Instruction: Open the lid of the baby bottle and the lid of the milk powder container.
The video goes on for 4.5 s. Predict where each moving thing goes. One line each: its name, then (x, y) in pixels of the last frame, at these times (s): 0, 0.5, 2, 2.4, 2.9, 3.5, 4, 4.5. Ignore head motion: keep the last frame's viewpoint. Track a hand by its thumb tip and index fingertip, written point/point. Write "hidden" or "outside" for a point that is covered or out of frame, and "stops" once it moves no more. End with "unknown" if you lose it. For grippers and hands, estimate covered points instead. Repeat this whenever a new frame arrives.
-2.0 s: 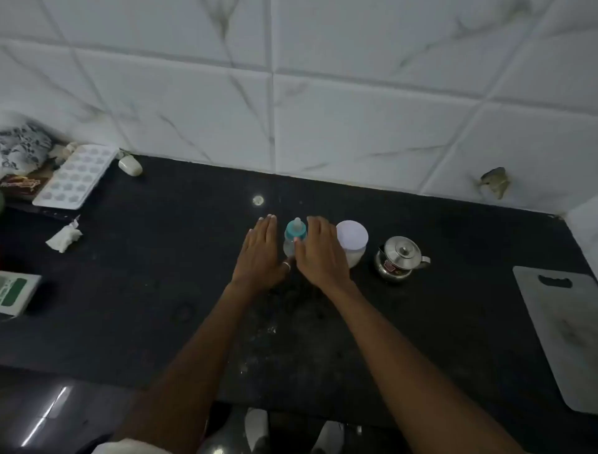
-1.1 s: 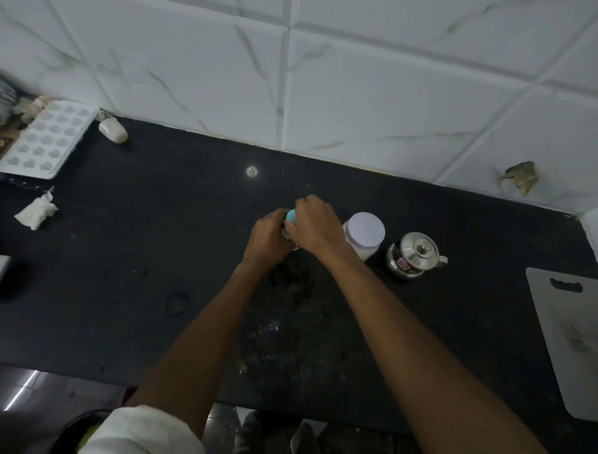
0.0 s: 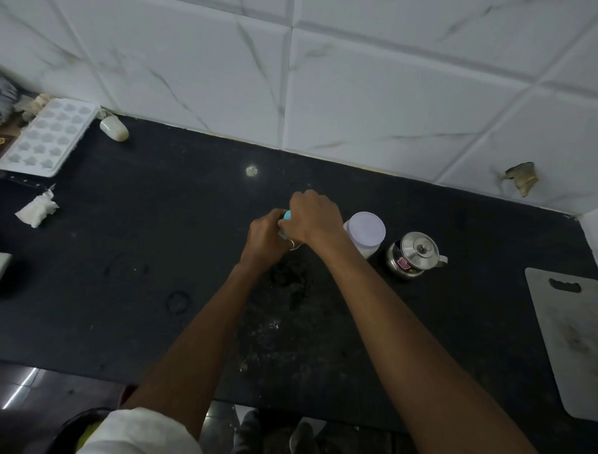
teal bottle cap with nipple: (288, 215) (287, 217) (283, 273) (287, 276) (297, 276) stops
left hand: (292, 239)/(288, 219) (295, 237)/(288, 222) (301, 242)/(288, 217) (305, 241)/(283, 209) (332, 224)/(340, 188) (367, 257)/(346, 220) (362, 253)/(353, 221) (360, 256)/(351, 222)
right hand: (285, 219)/(295, 209) (283, 221)/(296, 208) (276, 285)/(290, 259) (284, 268)/(306, 244) (359, 219)/(367, 212) (346, 233)/(370, 210) (351, 233)/(367, 211) (350, 227)/(371, 209)

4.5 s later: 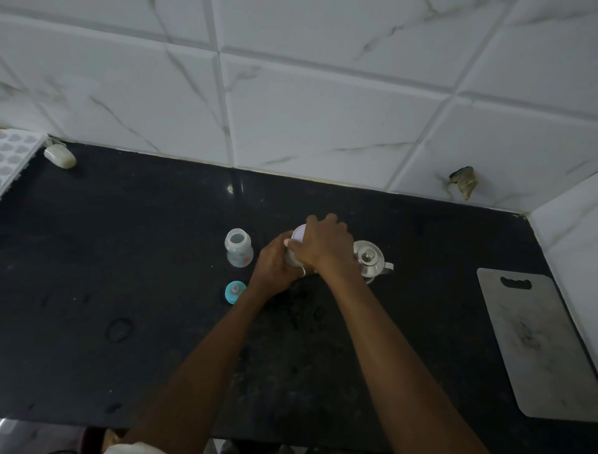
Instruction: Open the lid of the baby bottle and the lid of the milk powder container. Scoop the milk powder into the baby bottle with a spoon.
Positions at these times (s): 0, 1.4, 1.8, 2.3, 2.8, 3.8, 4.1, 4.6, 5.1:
clear jar of milk powder: (296, 256) (300, 249) (308, 248) (308, 249) (304, 249) (303, 254) (306, 237) stops
round lavender lid: (303, 236) (313, 249) (305, 293) (297, 298) (301, 302) stops
pale green measuring spoon: hidden hidden (317, 243) (317, 243) (317, 242) (313, 249) (311, 233) (311, 231) (318, 234)
left hand: (307, 268)/(298, 234) (308, 264)/(296, 236) (314, 269)/(297, 237) (315, 270)/(297, 237) (312, 268)/(296, 236) (312, 275)/(293, 237) (302, 266)/(288, 220) (301, 264)/(288, 215) (314, 260)/(291, 228)
right hand: (290, 241)/(313, 221) (301, 270)/(320, 225) (291, 313)/(314, 275) (287, 313)/(305, 286) (325, 248)/(322, 236) (325, 245)/(319, 237) (324, 251)/(318, 248) (325, 243)/(315, 246) (341, 245)/(336, 238)

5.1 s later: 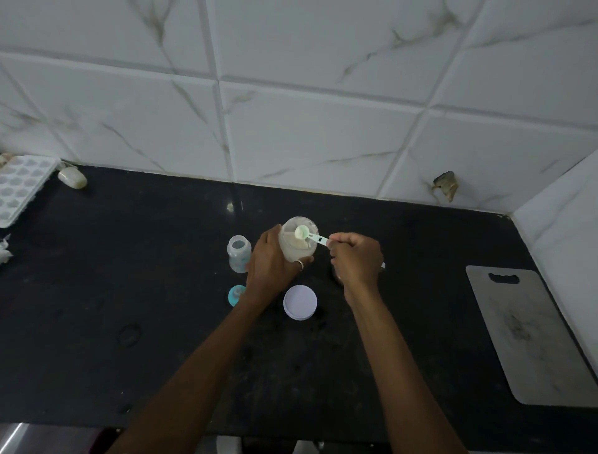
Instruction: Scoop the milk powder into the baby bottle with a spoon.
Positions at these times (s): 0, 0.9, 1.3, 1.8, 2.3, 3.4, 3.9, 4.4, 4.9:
clear baby bottle: (239, 255) (239, 255) (240, 254) (240, 253) (236, 224) (240, 209) (241, 206) stops
clear jar of milk powder: (298, 240) (299, 252) stops
pale green measuring spoon: (313, 237) (318, 235) (291, 218) (282, 225) (272, 207) (256, 190) (253, 187) (255, 189) (258, 189)
left hand: (310, 261)/(287, 232) (313, 272)/(273, 237) (272, 243)/(243, 214) (252, 267)/(237, 242) (249, 238)/(235, 212) (255, 223)/(239, 197) (255, 220)/(238, 194) (258, 219)/(242, 194) (260, 220)/(243, 194)
right hand: (334, 244)/(329, 237) (337, 245)/(336, 237) (310, 233)/(306, 223) (298, 235)/(296, 228) (290, 218)/(289, 212) (277, 194)/(271, 191) (274, 193)/(266, 188) (275, 198)/(266, 192) (282, 197)/(272, 191)

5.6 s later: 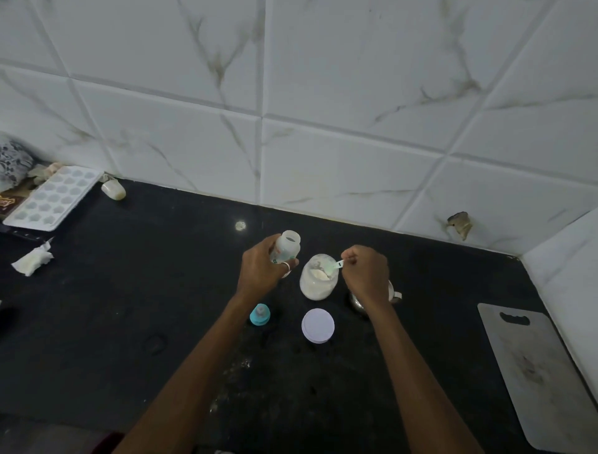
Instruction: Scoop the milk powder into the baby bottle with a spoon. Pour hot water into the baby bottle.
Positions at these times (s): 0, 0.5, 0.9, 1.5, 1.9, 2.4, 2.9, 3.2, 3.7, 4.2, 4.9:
clear baby bottle: (285, 249) (280, 260) (291, 253) (343, 255) (331, 261) (328, 250) (337, 183) (333, 173) (334, 174) (333, 173) (333, 169)
pale green measuring spoon: (333, 267) (318, 268) (326, 267) (326, 269) stops
small steel kettle: (374, 297) (374, 297) (374, 297) (385, 296) (384, 296) (405, 271) (468, 162) (464, 134) (443, 123) (440, 111) (437, 103)
left hand: (296, 262)/(285, 239) (290, 274)/(279, 250) (301, 266)/(291, 243) (355, 270)/(340, 245) (343, 275)/(329, 251) (340, 266)/(328, 240) (354, 197)/(331, 161) (351, 186)/(327, 149) stops
right hand: (354, 263)/(343, 258) (327, 266)/(323, 263) (337, 252)/(338, 259) (401, 283)/(396, 302) (392, 281)/(390, 305) (413, 253)/(407, 281) (447, 104)/(471, 149) (425, 71)/(464, 102) (398, 72)/(428, 84) (394, 67)/(419, 73) (393, 59)/(418, 68)

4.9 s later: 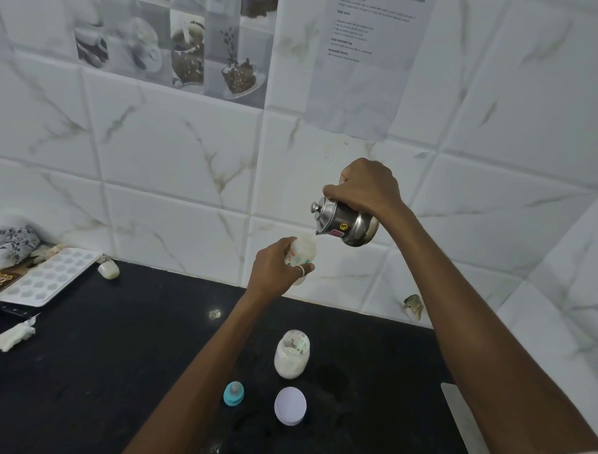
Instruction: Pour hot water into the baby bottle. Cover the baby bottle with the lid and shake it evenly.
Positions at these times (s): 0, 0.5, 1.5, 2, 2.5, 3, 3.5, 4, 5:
clear baby bottle: (301, 255) (300, 253) (299, 252) (300, 252) (302, 261) (300, 320) (299, 341) (304, 336) (199, 358)
small steel kettle: (346, 221) (344, 218) (338, 219) (344, 229) (357, 262) (345, 345) (340, 365) stops
left hand: (313, 263)/(295, 239) (312, 262)/(295, 237) (311, 260)/(294, 236) (313, 260)/(297, 237) (314, 267)/(298, 245) (313, 331)/(300, 310) (312, 349)/(295, 328) (317, 346)/(303, 323) (214, 367)/(200, 345)
right hand: (333, 192)/(349, 197) (332, 192)/(347, 195) (325, 193)/(340, 194) (337, 200)/(361, 204) (373, 243)/(373, 253) (358, 334)/(357, 339) (352, 358)/(351, 363) (360, 351)/(361, 368) (227, 406)/(231, 373)

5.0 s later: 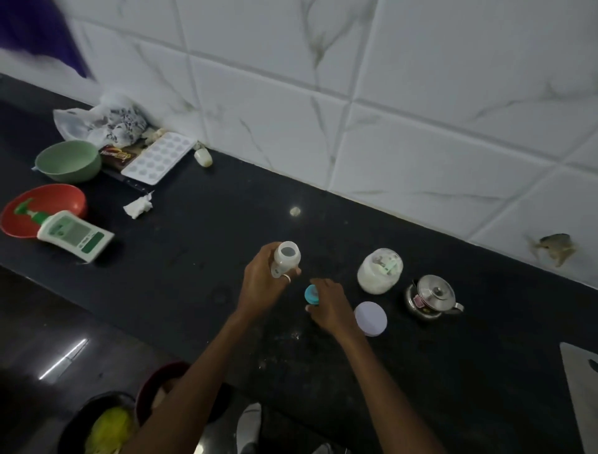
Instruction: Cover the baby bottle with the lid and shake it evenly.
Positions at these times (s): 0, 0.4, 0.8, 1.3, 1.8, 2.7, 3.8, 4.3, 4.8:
clear baby bottle: (284, 260) (295, 256) (319, 237) (384, 194) (393, 187) (392, 176) (388, 179) (428, 146) (451, 125)
teal bottle cap with nipple: (312, 295) (313, 295) (354, 223) (402, 164) (414, 157) (413, 141) (405, 147) (481, 119) (507, 99)
left hand: (299, 272)/(286, 248) (308, 270)/(298, 246) (333, 253)/(322, 227) (403, 200)/(387, 163) (414, 192)/(401, 156) (410, 178)/(397, 144) (399, 182)/(399, 147) (343, 156)/(336, 132) (338, 158)/(334, 138)
right hand: (308, 305)/(313, 277) (315, 301)/(315, 280) (351, 235)/(356, 211) (412, 178)/(400, 145) (411, 155)/(426, 138) (395, 141)/(423, 121) (387, 154)/(410, 136) (459, 110)/(451, 113) (499, 92)/(462, 97)

